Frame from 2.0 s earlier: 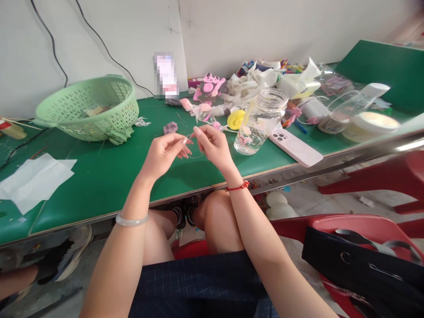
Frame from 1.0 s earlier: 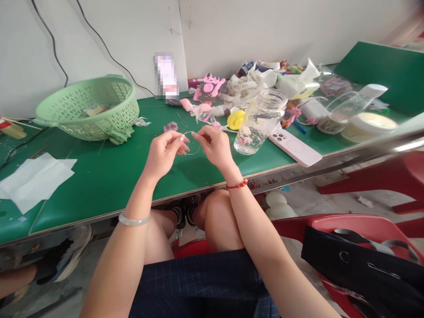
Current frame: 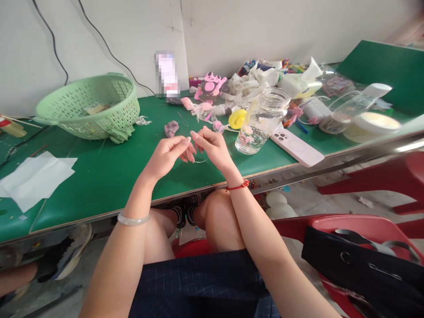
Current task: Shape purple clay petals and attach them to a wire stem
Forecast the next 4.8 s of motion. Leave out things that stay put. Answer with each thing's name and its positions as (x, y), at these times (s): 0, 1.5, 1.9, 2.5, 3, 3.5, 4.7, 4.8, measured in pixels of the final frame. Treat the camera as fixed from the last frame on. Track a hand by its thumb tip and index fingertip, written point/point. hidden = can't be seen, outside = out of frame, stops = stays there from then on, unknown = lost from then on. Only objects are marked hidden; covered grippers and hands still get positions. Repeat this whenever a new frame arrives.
thin silver wire loop: (197, 150) (199, 150) (194, 147) (176, 134) (180, 138) (181, 140) (176, 142) (175, 142)
left hand: (197, 137)/(194, 153) (197, 144)/(197, 151) (191, 145)/(194, 146) (176, 135)/(179, 131) (179, 140)/(180, 138) (174, 134)/(173, 137) (176, 138)/(174, 139) (176, 138)/(175, 139)
right hand: (190, 130)/(199, 149) (190, 127)/(203, 148) (184, 124)/(198, 144) (171, 120)/(177, 132) (171, 126)/(180, 138) (170, 123)/(182, 139) (172, 133)/(168, 139) (171, 135)/(170, 141)

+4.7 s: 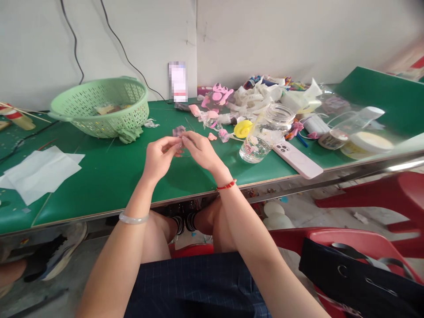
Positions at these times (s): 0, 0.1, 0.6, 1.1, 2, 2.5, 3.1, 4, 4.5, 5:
right hand: (182, 137)/(177, 142) (181, 139)/(179, 145) (182, 144)/(183, 147) (180, 137)/(185, 141) (185, 125)/(188, 142) (191, 132)/(186, 133) (190, 133)/(190, 138) (189, 133)/(194, 140) (181, 127)/(192, 147) (176, 129)/(188, 149)

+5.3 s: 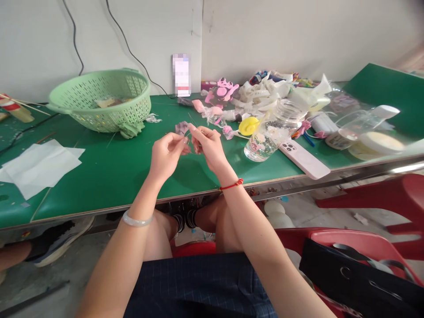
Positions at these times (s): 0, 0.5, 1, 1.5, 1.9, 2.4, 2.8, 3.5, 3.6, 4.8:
thin silver wire loop: (191, 142) (191, 142) (190, 139) (190, 139) (189, 141) (188, 138) (188, 135) (187, 134) (187, 134) (187, 143)
left hand: (192, 137)/(187, 144) (195, 137)/(188, 146) (187, 131)/(181, 140) (187, 132)/(182, 141) (188, 132)/(181, 142) (183, 129)/(181, 138) (182, 129)/(181, 136) (185, 130)/(180, 133) (185, 131)/(180, 134) (184, 134)/(182, 137)
right hand: (187, 119)/(196, 142) (190, 116)/(194, 142) (193, 127)/(192, 129) (194, 128)/(190, 133) (193, 129)/(192, 136) (196, 125)/(194, 132) (192, 128)/(194, 137) (191, 121)/(197, 137) (190, 120)/(196, 137) (187, 136)/(184, 143)

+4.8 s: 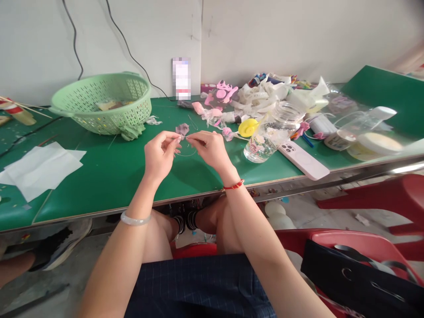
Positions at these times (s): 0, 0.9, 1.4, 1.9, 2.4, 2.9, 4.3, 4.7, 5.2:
left hand: (184, 136)/(182, 139) (185, 137)/(179, 142) (178, 138)/(176, 144) (175, 131)/(172, 137) (177, 138)/(182, 136) (174, 138)/(176, 131) (176, 136)/(181, 132) (176, 135)/(181, 136) (178, 137)/(176, 149)
right hand: (187, 138)/(185, 145) (186, 137)/(179, 141) (183, 138)/(176, 145) (181, 134)/(181, 138) (180, 134)/(182, 145) (181, 134)/(183, 144) (182, 131)/(184, 143) (180, 131)/(184, 143) (180, 137)/(183, 148)

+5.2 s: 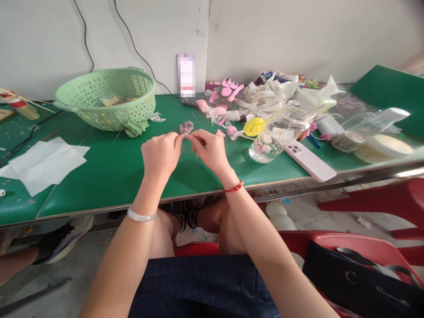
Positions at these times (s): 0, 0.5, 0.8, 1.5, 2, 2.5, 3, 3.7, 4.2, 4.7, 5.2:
left hand: (183, 134)/(180, 146) (178, 134)/(177, 146) (181, 133)/(178, 146) (180, 119)/(187, 136) (179, 124)/(182, 140) (182, 125)/(181, 141) (182, 127)/(181, 127) (174, 134)/(177, 137) (178, 135)/(178, 138) (179, 135)/(180, 138) (180, 133)/(183, 138)
right hand: (186, 134)/(188, 145) (186, 132)/(190, 145) (186, 130)/(191, 143) (194, 124)/(192, 137) (191, 125)/(190, 137) (191, 126)/(191, 138) (194, 123)/(194, 137) (180, 120)/(187, 137) (185, 123)/(189, 139) (189, 118)/(193, 136) (191, 118)/(194, 135)

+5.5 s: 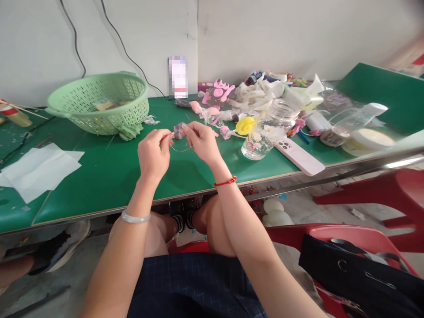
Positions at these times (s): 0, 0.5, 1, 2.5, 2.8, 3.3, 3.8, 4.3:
thin silver wire loop: (180, 140) (182, 137) (182, 139) (188, 136) (188, 136) (186, 135) (181, 131) (180, 136)
left hand: (171, 134)/(175, 139) (168, 128)/(174, 132) (175, 141)/(176, 143) (180, 126)/(178, 136) (182, 126)/(176, 137) (175, 118)/(179, 134) (169, 118)/(175, 127) (173, 120)/(175, 133)
right hand: (179, 119)/(185, 137) (182, 118)/(185, 134) (182, 124)/(185, 137) (186, 113)/(188, 130) (187, 115)/(187, 130) (186, 115)/(187, 132) (191, 111)/(184, 127) (181, 121)/(183, 130)

